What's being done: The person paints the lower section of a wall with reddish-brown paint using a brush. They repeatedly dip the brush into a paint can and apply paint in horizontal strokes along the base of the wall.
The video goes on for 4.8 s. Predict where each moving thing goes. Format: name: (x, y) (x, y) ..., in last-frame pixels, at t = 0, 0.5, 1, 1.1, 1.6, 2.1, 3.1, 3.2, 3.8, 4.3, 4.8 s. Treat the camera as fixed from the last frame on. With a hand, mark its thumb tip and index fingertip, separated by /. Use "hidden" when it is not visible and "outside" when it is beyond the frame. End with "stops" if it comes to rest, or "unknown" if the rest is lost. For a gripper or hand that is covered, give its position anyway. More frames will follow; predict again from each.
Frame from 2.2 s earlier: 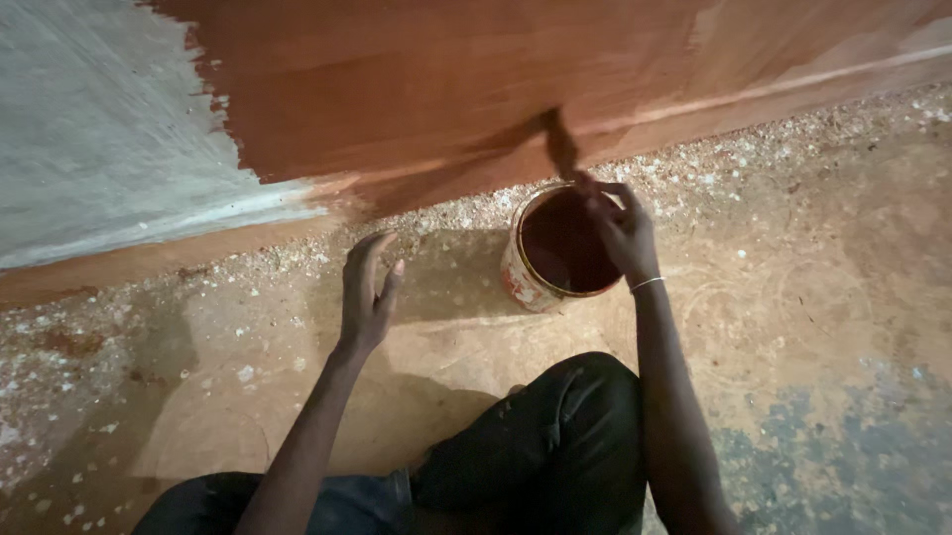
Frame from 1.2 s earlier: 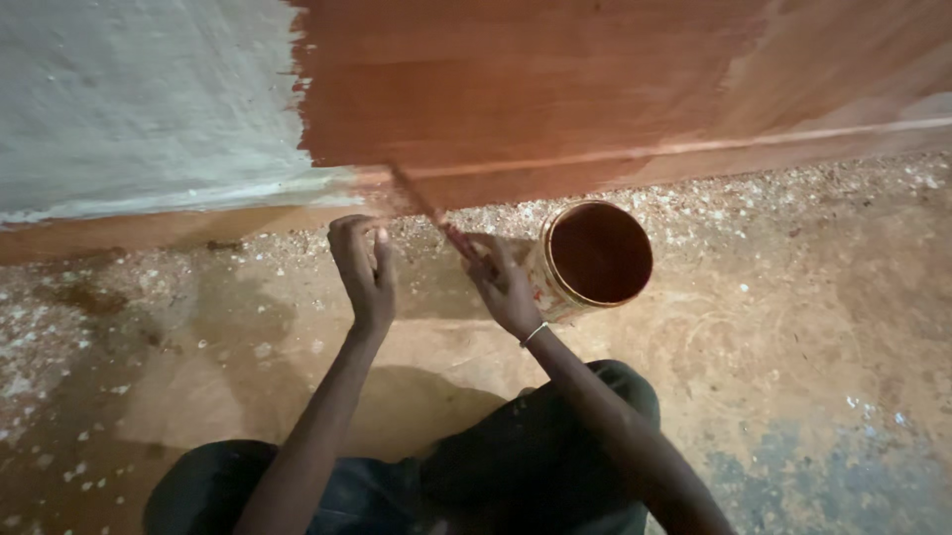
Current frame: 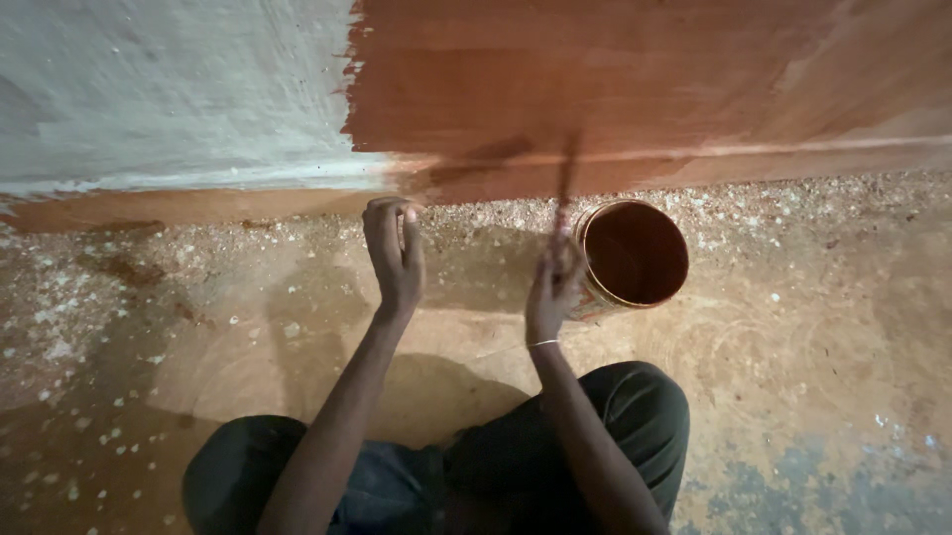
wide paintbrush with red handle: (564, 202) (481, 206) (529, 204) (543, 210) (461, 202) (501, 229) (490, 247) (489, 247) (538, 259) (724, 283) (763, 287)
left hand: (410, 212)/(413, 213) (402, 211)/(407, 215) (411, 207)/(410, 209) (436, 213)/(436, 213) (482, 257)/(484, 257) (504, 283)/(507, 275) (491, 300)/(494, 291) (492, 298)/(495, 296) (506, 293)/(522, 332) (551, 291)/(535, 272) (616, 322)/(587, 250)
right hand: (547, 248)/(568, 235) (486, 267)/(496, 244) (527, 258)/(564, 237) (538, 262)/(548, 248) (477, 343)/(511, 315) (487, 396)/(513, 371) (501, 414)/(505, 403) (490, 420)/(492, 411) (529, 311)/(528, 293) (688, 299)/(667, 297) (738, 318)/(706, 305)

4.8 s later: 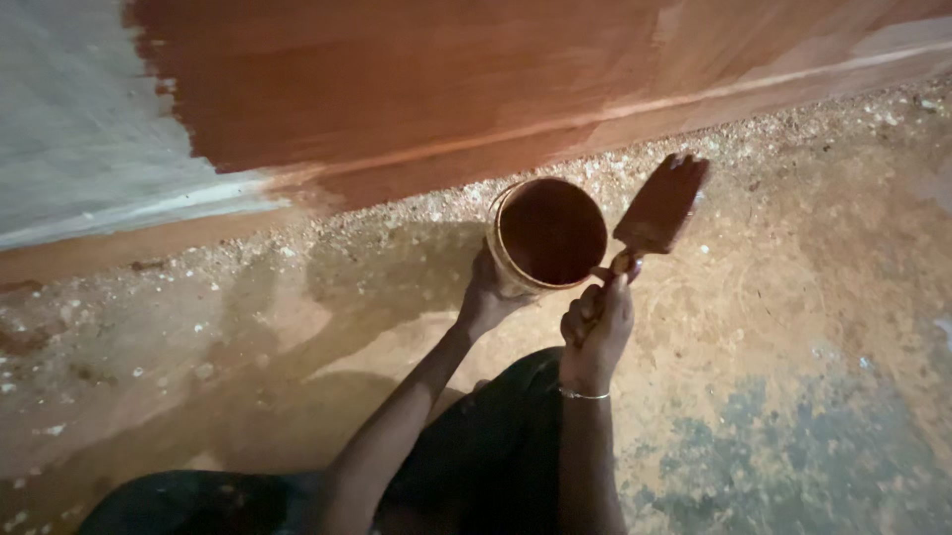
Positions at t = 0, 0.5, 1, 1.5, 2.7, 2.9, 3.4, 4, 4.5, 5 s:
wide paintbrush with red handle: (643, 241) (734, 271) (580, 195) (452, 201) (634, 139) (517, 176) (605, 157) (634, 159) (554, 169) (542, 151)
can of reddish-brown paint: (544, 238) (611, 225) (642, 223) stops
left hand: (538, 300)/(493, 234) (587, 299)/(568, 227) (522, 280)/(508, 245) (435, 276)/(424, 250) (426, 272)/(422, 255) (410, 266)/(406, 247) (416, 270)/(416, 257) (413, 267)/(418, 259) (417, 272)/(420, 265) (420, 270)/(426, 268)
right hand: (626, 277)/(596, 269) (718, 304)/(690, 296) (593, 241)/(585, 232) (491, 234)/(489, 227) (622, 174)/(622, 180) (540, 220)/(546, 211) (589, 177)/(593, 181) (615, 192)/(625, 184) (578, 225)/(581, 200) (553, 194)/(555, 179)

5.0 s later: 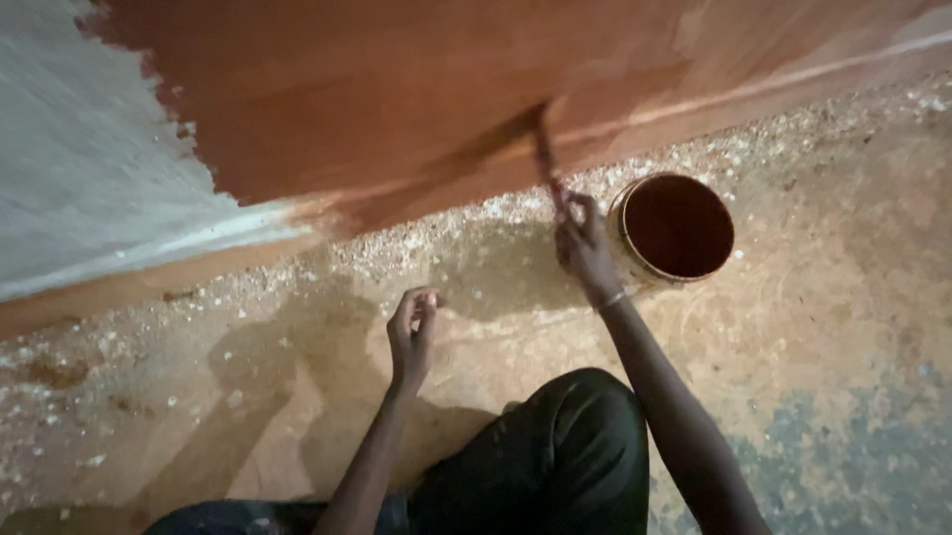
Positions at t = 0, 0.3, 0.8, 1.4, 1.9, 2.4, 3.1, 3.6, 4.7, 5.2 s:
wide paintbrush with red handle: (550, 172) (645, 190) (535, 219) (382, 216) (509, 195) (317, 304) (443, 219) (403, 266) (785, 307) (682, 260)
left hand: (431, 297)/(437, 293) (441, 297)/(440, 281) (492, 218)/(469, 179) (326, 269)/(318, 236) (307, 282)/(299, 253) (229, 316)/(231, 297) (280, 314)/(283, 296) (253, 315)/(254, 299) (532, 328)/(534, 309) (624, 311)/(638, 272)
right hand: (563, 215)/(565, 200) (633, 223)/(644, 213) (574, 258)/(571, 239) (408, 278)/(411, 253) (498, 219)/(510, 214) (349, 338)/(347, 315) (458, 254)/(467, 229) (402, 324)/(417, 301) (825, 378)/(842, 356) (691, 259)/(707, 256)

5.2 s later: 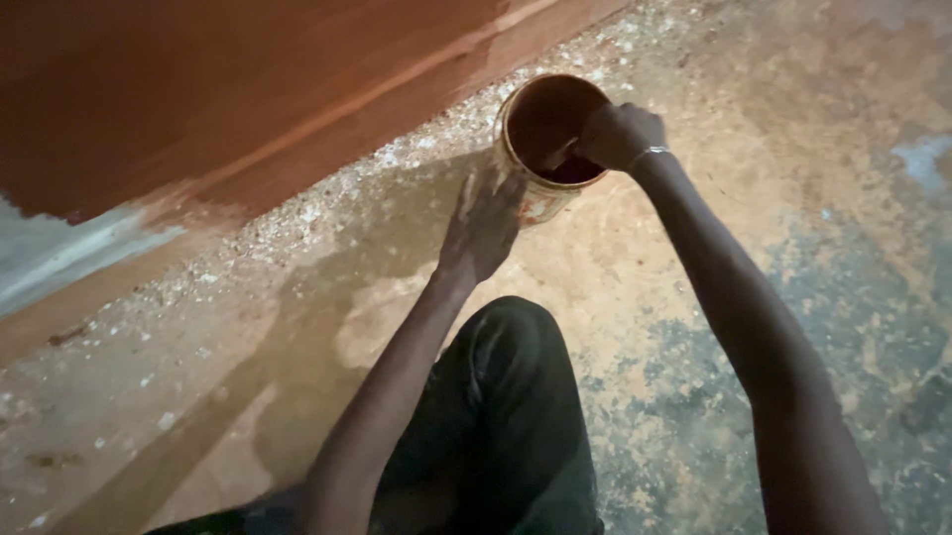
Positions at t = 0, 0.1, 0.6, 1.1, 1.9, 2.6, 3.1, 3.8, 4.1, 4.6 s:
wide paintbrush with red handle: (565, 152) (565, 144) (661, 157) (647, 121) (730, 123) (699, 132) (339, 138) (237, 219) (162, 282) (180, 280)
left hand: (515, 218)/(519, 174) (515, 222)/(520, 175) (515, 229)/(523, 166) (514, 234)/(521, 166) (513, 235)/(525, 169) (501, 235)/(503, 164) (196, 287)/(205, 294) (135, 296)/(145, 294) (126, 303)/(136, 302) (89, 314)/(100, 313)
right hand: (572, 149)/(589, 142) (577, 143)/(595, 143) (707, 163)/(719, 152) (702, 132)/(704, 116) (801, 124)/(815, 129) (751, 166)/(728, 145) (405, 191)/(400, 203) (254, 272)/(253, 276) (224, 313)/(220, 312) (231, 311)/(227, 309)

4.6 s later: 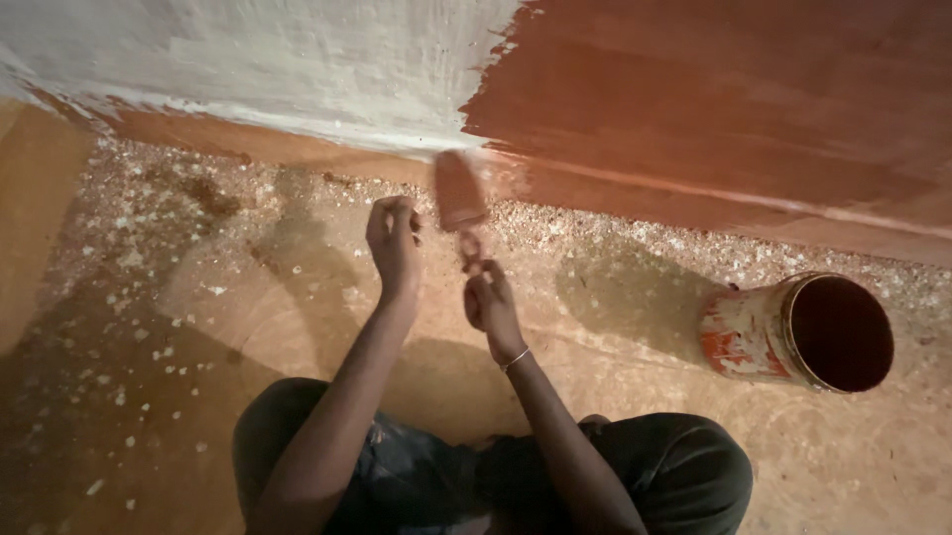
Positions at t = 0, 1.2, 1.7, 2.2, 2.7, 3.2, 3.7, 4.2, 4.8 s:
wide paintbrush with red handle: (466, 223) (474, 219) (535, 233) (566, 237) (531, 225) (462, 219) (438, 223) (488, 230) (546, 230)
left hand: (407, 202)/(411, 207) (399, 201)/(403, 201) (394, 199)/(399, 202) (389, 199)/(394, 201) (384, 197)/(390, 201) (391, 202)/(397, 203) (396, 202)/(400, 204) stops
right hand: (478, 272)/(472, 267) (480, 260)/(476, 260) (514, 265)/(511, 265) (532, 268)/(539, 265) (507, 271)/(517, 263) (477, 266)/(485, 253) (457, 277)/(464, 256) (482, 276)/(494, 262) (537, 274)/(544, 265)

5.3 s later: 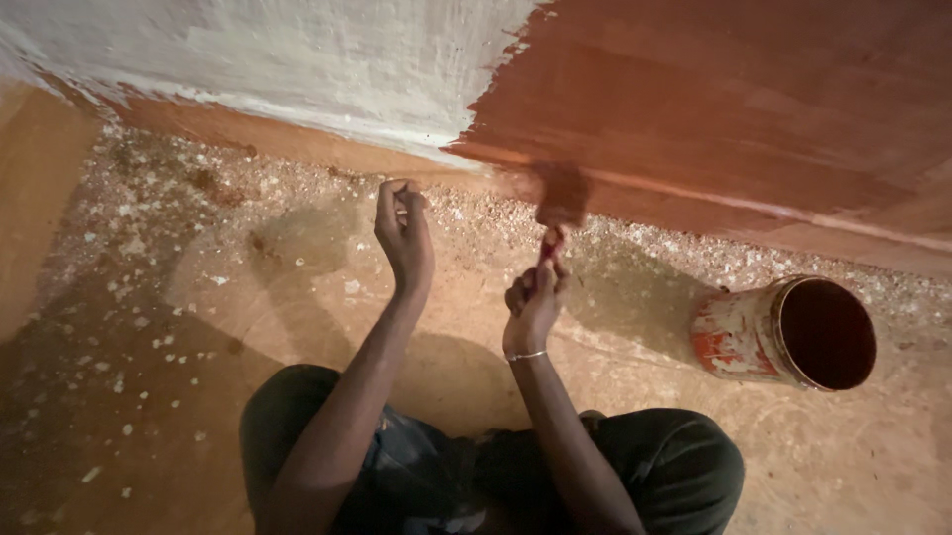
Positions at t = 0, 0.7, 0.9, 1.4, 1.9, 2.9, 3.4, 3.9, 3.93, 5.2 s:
wide paintbrush with red handle: (556, 224) (565, 224) (510, 219) (543, 222) (554, 225) (519, 224) (544, 228) (546, 218) (553, 221) (607, 236)
right hand: (545, 265)/(549, 257) (532, 267)/(557, 256) (494, 265)/(512, 250) (512, 272)/(532, 261) (519, 273)/(542, 260) (493, 276)/(514, 261) (513, 271)/(536, 258) (521, 266)/(541, 252) (520, 267)/(540, 254) (561, 266)/(592, 260)

